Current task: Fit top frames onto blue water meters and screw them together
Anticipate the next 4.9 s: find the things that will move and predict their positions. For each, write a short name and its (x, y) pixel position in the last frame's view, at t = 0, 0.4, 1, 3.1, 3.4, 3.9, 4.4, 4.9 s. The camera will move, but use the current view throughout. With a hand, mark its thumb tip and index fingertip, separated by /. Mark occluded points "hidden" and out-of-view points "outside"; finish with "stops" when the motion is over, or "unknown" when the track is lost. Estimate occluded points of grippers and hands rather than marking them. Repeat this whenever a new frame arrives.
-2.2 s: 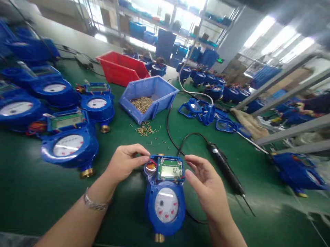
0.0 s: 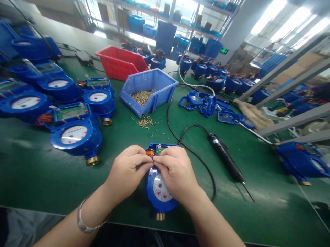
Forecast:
blue water meter with brass fittings: (160, 181) (160, 181) (168, 176) (167, 178) (169, 182) (181, 191) stops
blue top frame with clear window: (208, 106) (208, 106) (210, 104) (219, 119) (214, 169) (211, 184) (220, 206) (220, 205)
left hand: (152, 159)/(154, 164) (154, 159)/(155, 166) (156, 158)/(157, 155) (156, 159)/(161, 144) (156, 156)/(161, 145) (160, 159)/(156, 136) outside/(202, 183) (161, 199)/(174, 199)
right hand: (154, 159)/(151, 162) (158, 161)/(154, 165) (207, 110)/(209, 105) (225, 130)/(236, 119) (212, 187)/(239, 167) (208, 202)/(239, 181) (210, 224)/(248, 205) (215, 224)/(248, 196)

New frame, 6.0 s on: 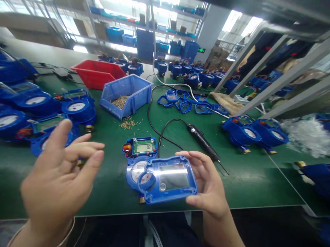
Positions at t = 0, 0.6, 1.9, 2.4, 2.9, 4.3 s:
blue top frame with clear window: (168, 180) (153, 164) (141, 138) (139, 144) stops
left hand: (110, 160)/(73, 122) (137, 146)/(145, 157) (127, 150)/(134, 136) (134, 152)/(135, 138) (134, 148)/(136, 137) (134, 150)/(133, 140)
right hand: (189, 201)/(191, 154) (156, 193)/(175, 145) (140, 148)/(144, 128) (137, 154)/(139, 132) (138, 153)/(137, 132) (144, 155)/(138, 137)

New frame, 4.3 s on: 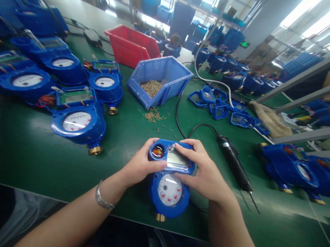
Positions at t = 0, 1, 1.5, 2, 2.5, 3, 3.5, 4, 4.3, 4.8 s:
blue water meter with brass fittings: (169, 181) (170, 182) (180, 171) (168, 172) (170, 172) (164, 163) (158, 151) (155, 144) stops
blue top frame with clear window: (172, 156) (171, 155) (179, 199) (163, 202) (156, 195) (149, 191) (160, 181) (158, 172) (157, 173) (156, 175)
right hand: (175, 171)/(172, 145) (184, 140)/(176, 145) (194, 188)/(197, 153) (184, 193)/(181, 183) (191, 187)/(175, 179) (167, 169)/(166, 171) (183, 128)/(180, 126) (175, 131)/(177, 131) (173, 135)/(175, 135) (175, 142)/(174, 142)

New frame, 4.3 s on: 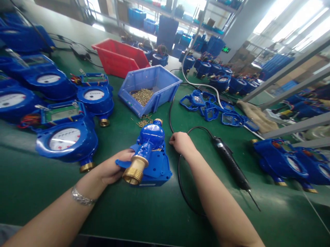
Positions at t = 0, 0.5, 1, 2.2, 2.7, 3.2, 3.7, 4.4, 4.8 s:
blue water meter with brass fittings: (149, 154) (149, 156) (150, 161) (150, 159) (150, 155) (149, 152) (147, 153) (158, 171) (157, 171)
blue top frame with clear window: (154, 184) (153, 186) (154, 193) (152, 192) (155, 186) (135, 183) (133, 184) (161, 207) (160, 208)
black corded electric screwdriver: (231, 163) (231, 163) (231, 163) (231, 163) (231, 163) (231, 163) (231, 163) (226, 156) (314, 171)
left hand: (140, 163)/(144, 156) (142, 161)/(148, 156) (142, 168)/(155, 156) (139, 166)/(154, 156) (142, 161)/(150, 155) (144, 158)/(150, 155) (143, 158)/(149, 156) (152, 173)/(156, 172) (153, 173)/(159, 172)
right hand: (168, 141)/(170, 141) (170, 148)/(169, 149) (169, 159)/(164, 161) (167, 189)/(163, 193) (185, 157)/(185, 160) (164, 185)/(161, 184) (147, 182)/(141, 190) (222, 157)/(231, 148) (307, 166)/(327, 156)

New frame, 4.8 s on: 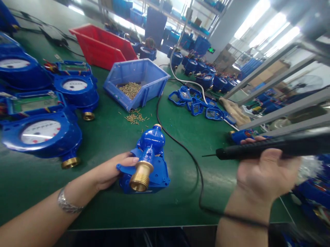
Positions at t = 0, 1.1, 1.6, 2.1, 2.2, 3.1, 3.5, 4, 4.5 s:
blue water meter with brass fittings: (147, 160) (150, 165) (150, 166) (157, 169) (157, 171) (159, 172) (157, 172) (157, 173) (174, 172)
blue top frame with clear window: (151, 191) (134, 189) (131, 194) (142, 199) (141, 201) (145, 203) (144, 205) (149, 207) (169, 200)
black corded electric screwdriver: (271, 148) (215, 131) (215, 126) (262, 167) (250, 162) (249, 175) (302, 191) (200, 203) (290, 211)
left hand: (143, 161)/(149, 161) (147, 163)/(151, 160) (147, 163)/(149, 164) (154, 171)/(155, 166) (153, 172)/(155, 164) (154, 175)/(155, 165) (151, 173)/(154, 165) (150, 176)/(156, 170) (170, 171)/(170, 165)
right hand: (266, 145)/(279, 136) (182, 137)/(192, 129) (188, 138)/(196, 112) (226, 171)/(238, 149) (212, 170)/(223, 153) (210, 176)/(220, 161) (249, 206)/(259, 169) (192, 224)/(173, 207) (303, 196)/outside

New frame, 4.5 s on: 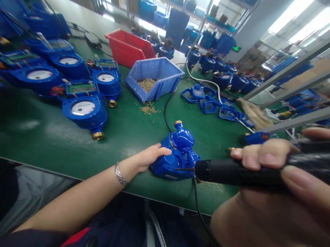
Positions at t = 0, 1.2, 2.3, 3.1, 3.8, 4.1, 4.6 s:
blue water meter with brass fittings: (177, 155) (176, 148) (179, 155) (179, 154) (178, 153) stops
blue top frame with clear window: (170, 177) (164, 173) (171, 175) stops
black corded electric screwdriver: (266, 172) (231, 135) (260, 149) (248, 123) (223, 112) (220, 116) (221, 116)
left hand: (173, 152)/(174, 150) (173, 151)/(173, 151) (171, 145)/(175, 147) (172, 155)/(164, 140) (172, 154)/(168, 147) stops
right hand: (270, 152)/(300, 124) (197, 140)/(209, 124) (268, 147)/(289, 113) (229, 117)/(251, 104) (195, 117)/(209, 114) (192, 119)/(205, 116) (192, 121)/(204, 119)

